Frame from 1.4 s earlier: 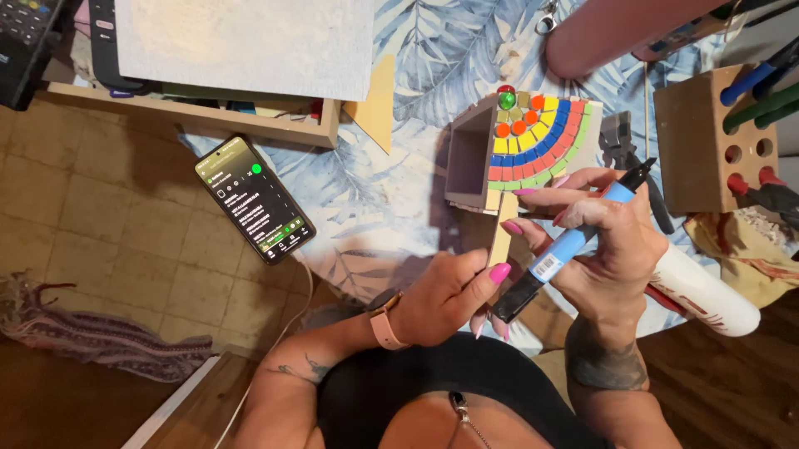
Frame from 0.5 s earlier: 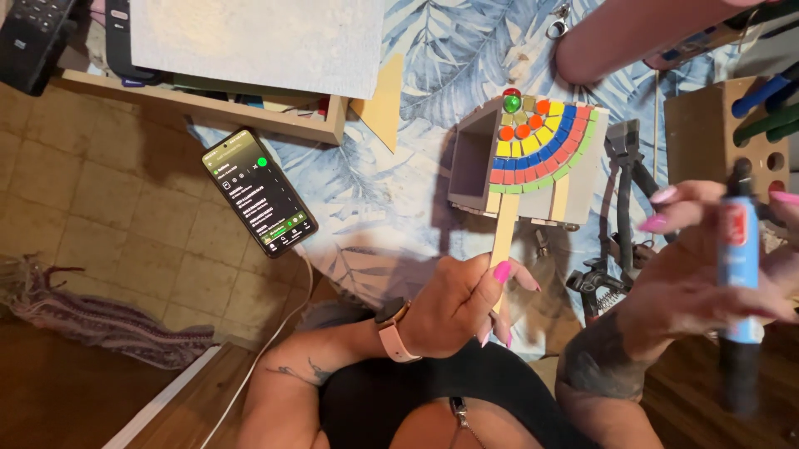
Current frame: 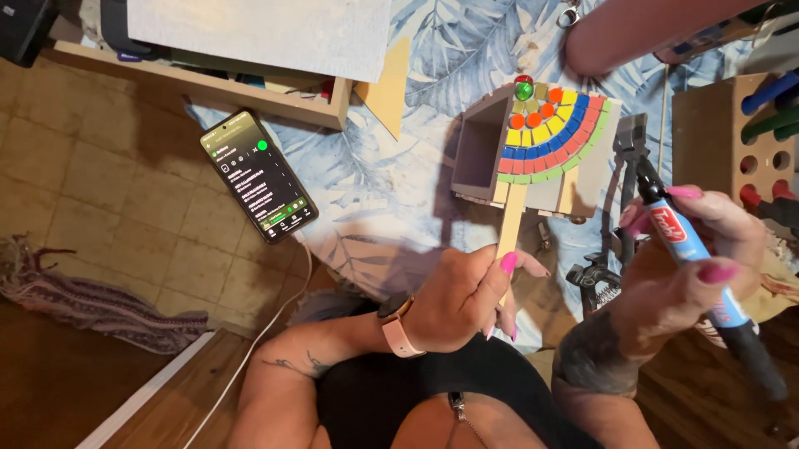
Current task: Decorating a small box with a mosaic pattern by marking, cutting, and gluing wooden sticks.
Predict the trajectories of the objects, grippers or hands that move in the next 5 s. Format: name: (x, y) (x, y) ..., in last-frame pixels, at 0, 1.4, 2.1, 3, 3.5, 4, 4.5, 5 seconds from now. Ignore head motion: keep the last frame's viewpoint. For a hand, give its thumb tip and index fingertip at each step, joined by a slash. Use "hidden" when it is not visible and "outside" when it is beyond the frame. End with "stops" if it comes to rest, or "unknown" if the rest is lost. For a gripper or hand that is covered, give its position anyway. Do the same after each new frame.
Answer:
blue marker with black ends: (703, 274) (658, 258) (683, 269) (591, 257) (619, 228) (582, 253) (578, 256) (574, 254)
left hand: (508, 263)/(544, 273) (502, 262)/(533, 280) (502, 254)/(534, 269) (510, 239)/(531, 254) (501, 244)/(533, 255) (505, 242)/(529, 254) (506, 243)/(530, 252) (505, 251)/(525, 261)
right hand: (719, 270)/(687, 198) (608, 231)/(630, 216) (652, 254)/(667, 235) (568, 253)/(584, 235) (613, 229)/(617, 217) (562, 249)/(587, 232) (558, 248)/(583, 230) (555, 246)/(578, 227)

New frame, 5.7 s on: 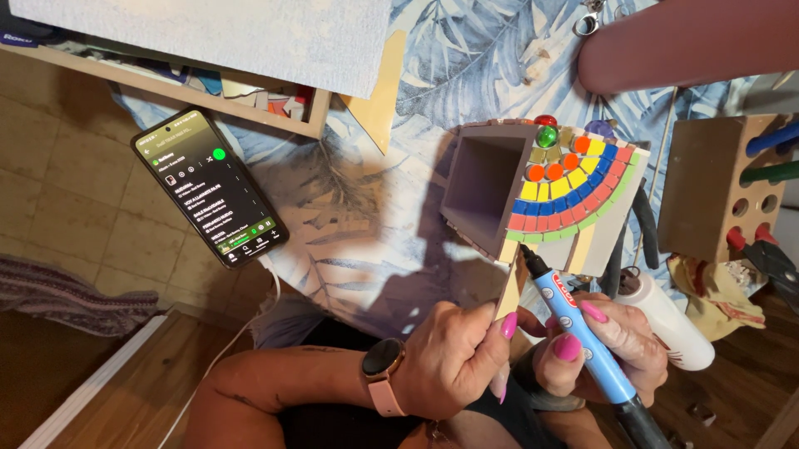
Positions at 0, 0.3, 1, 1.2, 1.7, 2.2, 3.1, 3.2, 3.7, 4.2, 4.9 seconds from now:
blue marker with black ends: (589, 347) (589, 346) (597, 345) (601, 344) (605, 344) (610, 344) (609, 354) (607, 353) (604, 349) stops
left hand: (517, 324)/(501, 352) (515, 324)/(536, 331) (518, 329)/(538, 330) (518, 321)/(512, 348) (517, 321)/(536, 333) (519, 321)/(534, 333) (514, 325)/(513, 348) (517, 323)/(525, 341) (514, 323)/(522, 343) (518, 319)/(516, 343) (513, 324)/(536, 328)
right hand: (567, 332)/(593, 312) (568, 336)/(593, 309) (578, 334)/(601, 315) (579, 333)/(602, 314) (582, 335)/(606, 318) (587, 334)/(610, 314) (596, 357)/(611, 331) (588, 351)/(605, 330) (580, 347)/(601, 327) stops

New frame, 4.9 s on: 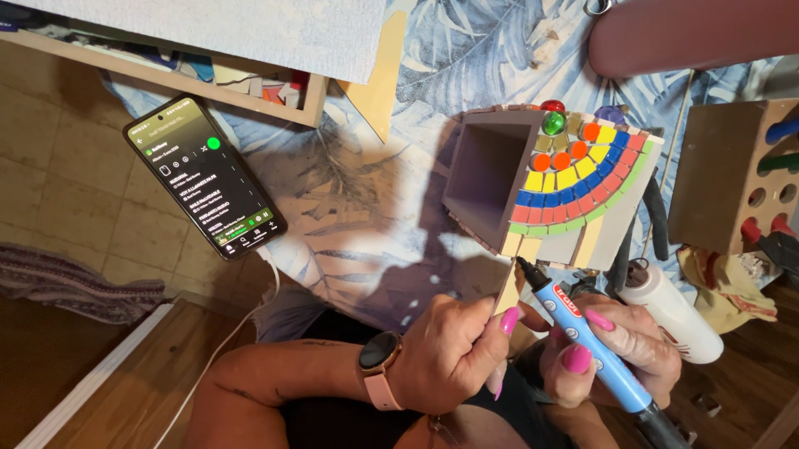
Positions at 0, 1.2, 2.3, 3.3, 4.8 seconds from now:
blue marker with black ends: (599, 353) (608, 353) (668, 439) (516, 285) (516, 285)
long pale wooden stick: (508, 289) (510, 288) (526, 343) (487, 353) (505, 349)
red-handled nippers: hidden hidden (573, 307) (573, 307) (551, 277)
left hand: (509, 322)/(533, 326) (508, 319)/(525, 334) (510, 382)/(533, 381) (473, 380)/(485, 357) (516, 350)/(513, 338)
right hand: (579, 348)/(599, 325) (597, 353)/(613, 328) outside/(686, 423) (682, 306)/(671, 321) (598, 358)/(583, 324)

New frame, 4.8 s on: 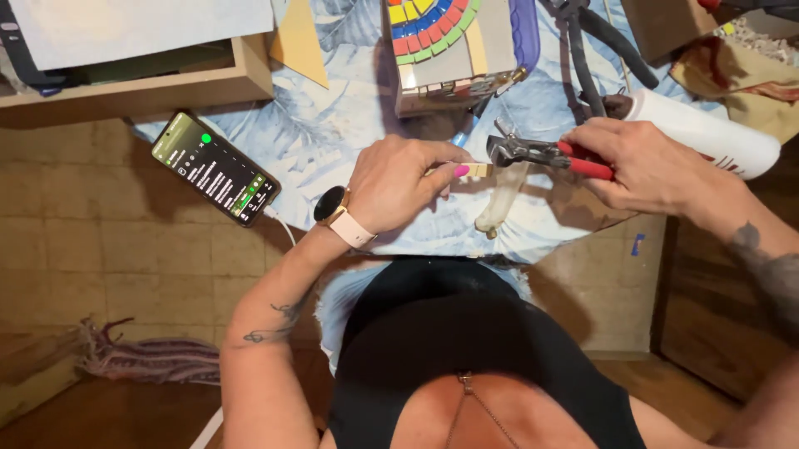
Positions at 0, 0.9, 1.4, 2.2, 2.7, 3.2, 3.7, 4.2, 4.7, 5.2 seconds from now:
long pale wooden stick: (459, 171) (462, 171) (462, 171) (461, 171) (458, 170) (400, 163) (346, 156) stops
red-handled nippers: (556, 156) (542, 157) (542, 157) (539, 156) (538, 155) (599, 139) (582, 169) (569, 188) (562, 195) (559, 190)
small pale wooden square piece: hidden hidden hidden hidden (486, 190) (486, 190) (486, 190) (501, 187) (511, 187) (510, 185)
left hand: (463, 162)/(470, 166) (474, 163)/(477, 169) (475, 163)/(478, 174) (472, 163)/(476, 173) (468, 161)/(474, 170) (383, 154)/(369, 117) (479, 186)/(471, 178) (493, 194)/(499, 171) (505, 185)/(513, 179) (506, 185)/(510, 178)
right hand: (591, 174)/(567, 153) (582, 180)/(553, 147) (580, 179)/(554, 153) (580, 175)/(558, 155) (565, 169)/(566, 164) (604, 169)/(596, 162) (597, 202)/(580, 193) (605, 214)/(588, 187) (596, 217)/(576, 183) (592, 212)/(573, 180)

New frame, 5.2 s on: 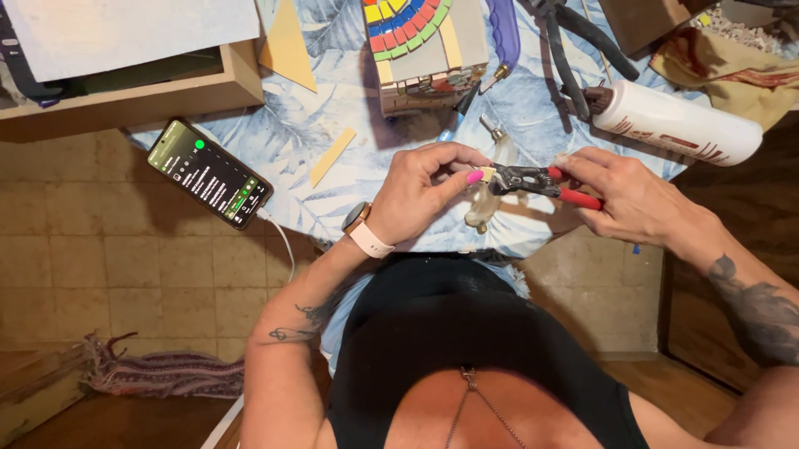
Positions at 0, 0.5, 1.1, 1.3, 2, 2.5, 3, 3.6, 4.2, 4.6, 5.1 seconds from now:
left hand: (483, 173)/(486, 167) (442, 179)/(478, 152) (483, 167)/(472, 188) (484, 169)/(470, 192) (481, 166)/(465, 186) (478, 164)/(466, 187) (475, 166)/(462, 184) (476, 165)/(463, 185) (469, 166)/(459, 187) stops
right hand: (573, 200)/(554, 170) (589, 207)/(558, 174) (568, 201)/(555, 182) (567, 200)/(555, 182) (581, 201)/(550, 163) (570, 191)/(565, 181) (577, 196)/(550, 161) (579, 200)/(554, 165) (579, 200)/(546, 156) (575, 199)/(547, 164) (580, 200)/(559, 176)

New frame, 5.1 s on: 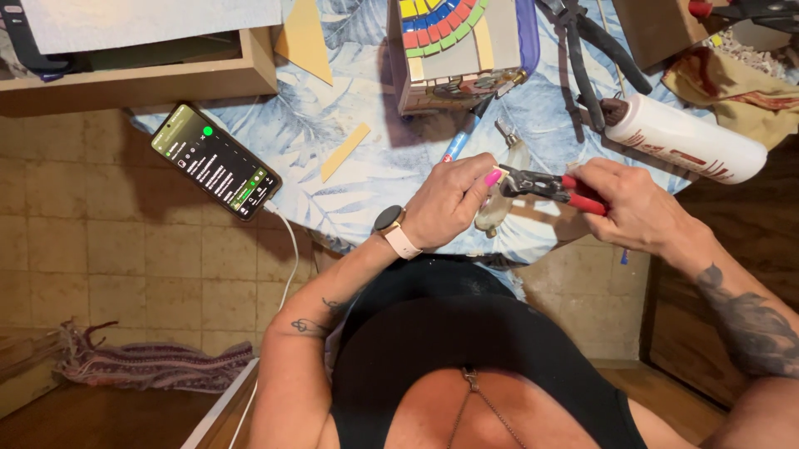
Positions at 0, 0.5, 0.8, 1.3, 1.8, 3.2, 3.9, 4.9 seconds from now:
red-handled nippers: (559, 188) (558, 188) (554, 186) (556, 187) (561, 185) (572, 212) stops
small pale wooden square piece: (501, 173) (499, 174) (496, 175) (497, 176) (501, 175) hidden (416, 40) (421, 52)
left hand: (495, 174)/(480, 192) (492, 176)/(475, 194) (491, 177)/(478, 194) (491, 177)/(476, 193) (496, 175)/(484, 198) (467, 188)/(491, 166) (334, 121)/(383, 150) (341, 109)/(382, 149)
right hand: (593, 210)/(573, 185) (591, 213)/(562, 168) (589, 211)/(560, 168) (592, 214)/(563, 173) (593, 218)/(569, 172) (484, 154)/(495, 147) (425, 40)/outside (423, 70)/(453, 43)

